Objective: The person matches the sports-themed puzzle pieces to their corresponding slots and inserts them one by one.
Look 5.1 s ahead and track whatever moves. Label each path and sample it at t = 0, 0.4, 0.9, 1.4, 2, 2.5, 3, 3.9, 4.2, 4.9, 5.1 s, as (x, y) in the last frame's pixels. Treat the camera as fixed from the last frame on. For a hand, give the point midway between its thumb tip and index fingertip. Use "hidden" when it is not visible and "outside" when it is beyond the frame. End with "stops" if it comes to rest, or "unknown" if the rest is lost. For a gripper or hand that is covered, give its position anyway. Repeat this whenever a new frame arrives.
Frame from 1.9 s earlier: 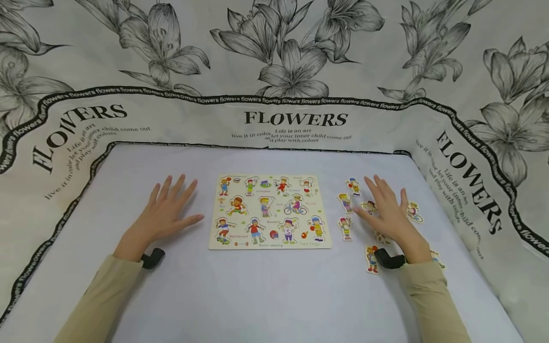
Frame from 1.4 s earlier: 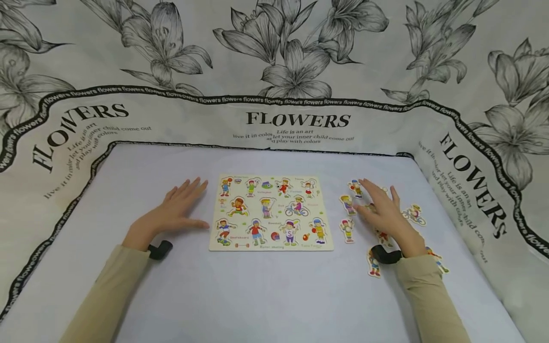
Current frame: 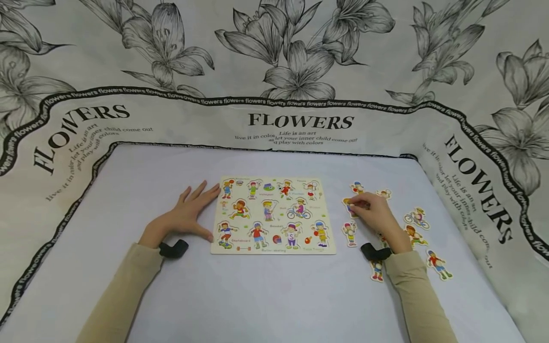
puzzle piece of blond baseball player: (351, 207) (351, 206) (350, 205) (346, 201) (335, 199) (323, 196) (309, 196) (285, 201) (280, 204) (270, 209) (269, 209)
right hand: (357, 204) (358, 204) (358, 203) (353, 199) (342, 196) (330, 193) (316, 193) (291, 198) (286, 201) (277, 206) (277, 206)

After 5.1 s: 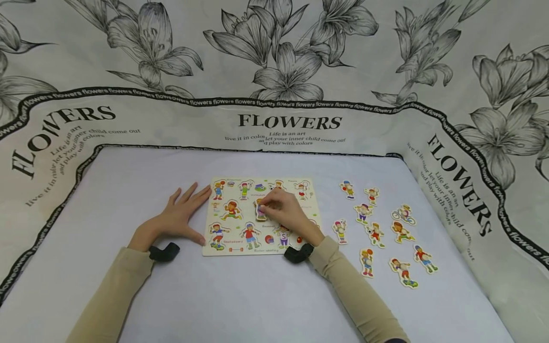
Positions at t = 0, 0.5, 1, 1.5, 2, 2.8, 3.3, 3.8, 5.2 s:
right hand: (268, 206) (266, 210) (267, 209) (266, 208) (266, 208) (287, 198) (313, 196) (334, 197) (348, 231)

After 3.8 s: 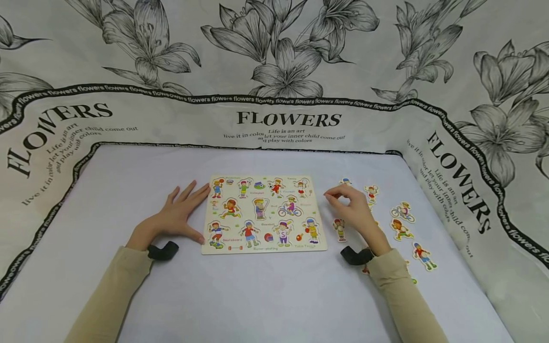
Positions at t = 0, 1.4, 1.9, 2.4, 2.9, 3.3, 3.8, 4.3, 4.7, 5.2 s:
puzzle piece of badminton player in green: (339, 230) (339, 229) (337, 227) (332, 222) (321, 214) (309, 206) (292, 197) (275, 190) (267, 188) (253, 185)
right hand: (334, 195) (347, 229) (345, 229) (340, 221) (329, 213) (317, 206) (302, 198) (288, 192) (276, 188) (261, 186)

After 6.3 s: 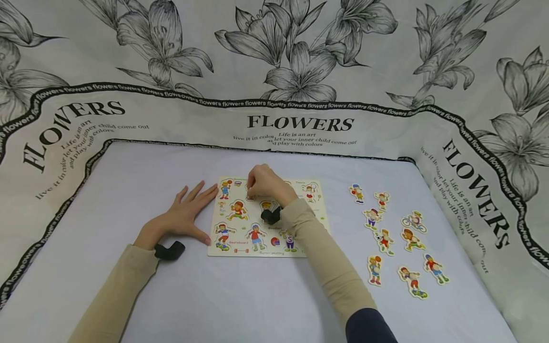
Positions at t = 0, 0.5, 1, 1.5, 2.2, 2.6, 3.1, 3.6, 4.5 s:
right hand: (258, 192) (258, 192) (259, 190) (267, 186) (299, 175) (326, 170) (358, 172) (365, 184) (362, 187)

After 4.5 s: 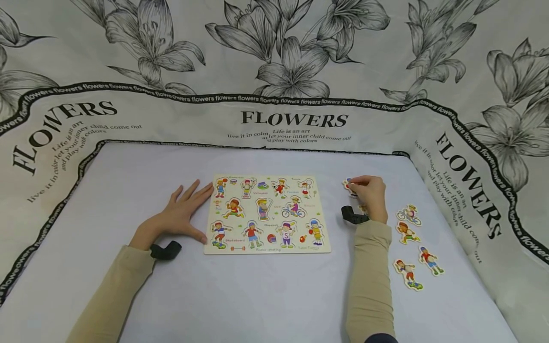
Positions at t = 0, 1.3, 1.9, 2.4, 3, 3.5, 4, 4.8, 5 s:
puzzle piece of table tennis player with blue cap: (350, 188) (324, 179) (319, 173) (318, 177) (317, 191) (316, 213) (316, 230) stops
right hand: (357, 183) (331, 174) (325, 168) (324, 171) (321, 189) (320, 210) (321, 225) (321, 231) (321, 230)

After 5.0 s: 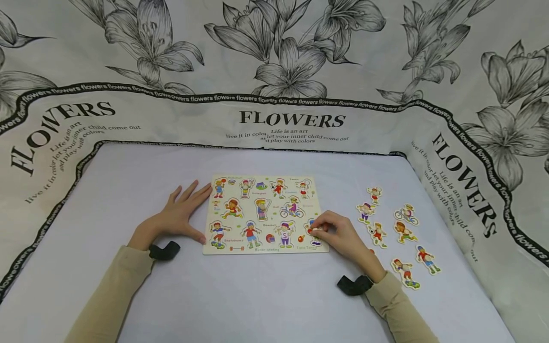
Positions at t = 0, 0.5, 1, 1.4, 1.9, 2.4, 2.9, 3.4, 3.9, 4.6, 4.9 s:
puzzle piece of child in white jersey and purple cap: (365, 212) (365, 212) (365, 212) (365, 212) (365, 212) (365, 212) (364, 212) (362, 211) (359, 210) (348, 204) (339, 202)
right hand: (319, 230) (319, 229) (331, 214) (346, 202) (364, 194) (371, 210) (372, 211) (371, 211) (369, 208) (355, 203) (348, 201)

